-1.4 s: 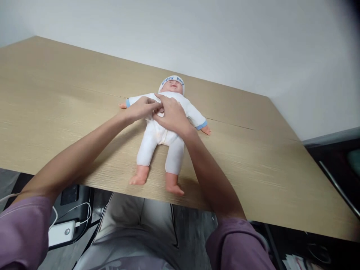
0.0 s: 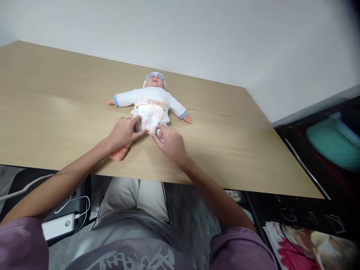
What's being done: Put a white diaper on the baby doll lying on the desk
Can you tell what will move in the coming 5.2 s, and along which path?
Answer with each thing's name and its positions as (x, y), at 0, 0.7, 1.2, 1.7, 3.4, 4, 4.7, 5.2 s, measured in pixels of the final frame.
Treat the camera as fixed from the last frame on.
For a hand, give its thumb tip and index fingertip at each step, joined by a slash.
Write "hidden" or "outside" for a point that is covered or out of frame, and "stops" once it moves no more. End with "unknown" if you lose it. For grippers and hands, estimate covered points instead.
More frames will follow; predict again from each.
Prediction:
baby doll in white outfit: (151, 109) (151, 109) (151, 109) (151, 109) (144, 228) (144, 228) (145, 229) (142, 228)
white diaper with orange print: (151, 116) (151, 116) (151, 118) (151, 118) (159, 243) stops
left hand: (148, 131)/(139, 129) (148, 130)/(139, 124) (148, 127)/(144, 126) (139, 123)/(139, 123) (70, 187)/(59, 199) (68, 183)/(56, 196) (69, 182)/(61, 196) unknown
right hand: (153, 134)/(155, 133) (153, 133)/(156, 130) (153, 131)/(157, 135) (159, 132)/(160, 131) (155, 205)/(152, 193) (155, 205)/(153, 194) (156, 206)/(153, 194) (153, 200)/(151, 190)

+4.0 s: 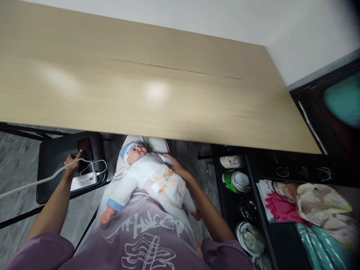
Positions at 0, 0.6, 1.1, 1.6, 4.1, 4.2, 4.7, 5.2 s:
baby doll in white outfit: (155, 176) (155, 177) (153, 175) (155, 175) (146, 177) (147, 176) (148, 178) (147, 190)
right hand: (162, 165)/(160, 157) (163, 165)/(160, 157) (161, 160)/(158, 154) (170, 167)/(167, 166) (163, 154)/(164, 155) (167, 155)/(170, 153) (157, 157)/(154, 149) (154, 158)/(150, 151)

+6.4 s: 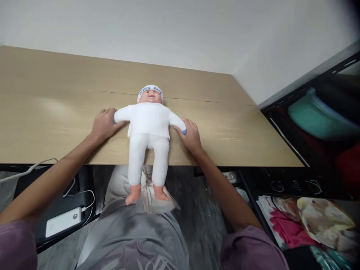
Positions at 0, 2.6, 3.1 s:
baby doll in white outfit: (150, 131) (146, 90) (146, 90)
white diaper with orange print: (155, 198) (147, 211) (145, 182)
left hand: (126, 121)/(118, 116) (148, 239)/(147, 216) (142, 185)/(135, 180)
right hand: (175, 126)/(177, 120) (155, 238)/(155, 214) (156, 187)/(160, 179)

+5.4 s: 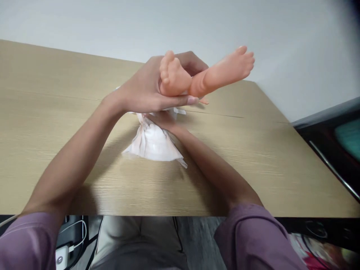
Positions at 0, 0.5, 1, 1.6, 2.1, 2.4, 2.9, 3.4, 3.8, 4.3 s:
baby doll in white outfit: (183, 84) (171, 105) (160, 103) (159, 104) (158, 120) stops
white diaper with orange print: hidden (159, 152) (159, 152) (159, 152) (159, 104) (159, 110) (157, 123) (161, 131) (159, 133) (164, 131)
left hand: (205, 94)/(201, 86) (186, 143)/(190, 125) (131, 150)/(142, 139) (144, 163)/(146, 145) (150, 86)/(147, 92) (150, 90)/(146, 97) (149, 87)/(144, 82) (178, 125)/(175, 111) (175, 127)/(177, 105) (160, 113)/(158, 96)

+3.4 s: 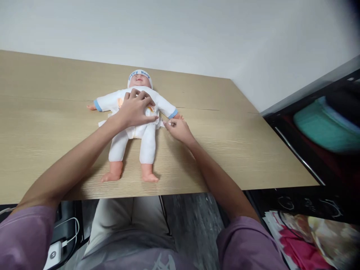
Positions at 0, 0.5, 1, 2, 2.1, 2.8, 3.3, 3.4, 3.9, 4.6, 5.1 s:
white diaper with orange print: (138, 124) (136, 124) (136, 120) (129, 123) (129, 124) (131, 121) (131, 121) (133, 122) (135, 120) (135, 122) (136, 123)
left hand: (156, 119)/(154, 107) (154, 121)/(155, 102) (136, 108)/(136, 95) unknown
right hand: (163, 122)/(170, 128) (147, 103)/(153, 111) (152, 120)/(145, 107) (117, 114)/(114, 98) (117, 114)/(115, 95) (132, 104)/(125, 83) (136, 147)/(137, 145) (141, 146)/(143, 145) (141, 138)/(143, 139) (143, 134)/(151, 128) (141, 134)/(147, 139)

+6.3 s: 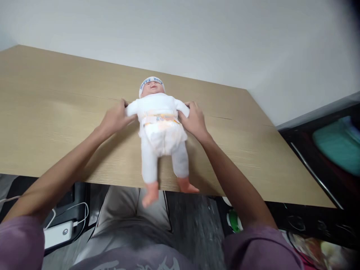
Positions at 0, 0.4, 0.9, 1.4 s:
baby doll in white outfit: (160, 124) (157, 258) (143, 268) outside
white diaper with orange print: (163, 136) (186, 266) (160, 249) (160, 254)
left hand: (138, 117)/(128, 110) (112, 256)/(113, 236) (113, 264)/(105, 240) (158, 261)/(163, 246)
right hand: (179, 112)/(181, 108) (184, 200)/(178, 189) (160, 210)/(156, 203) (162, 226)/(166, 231)

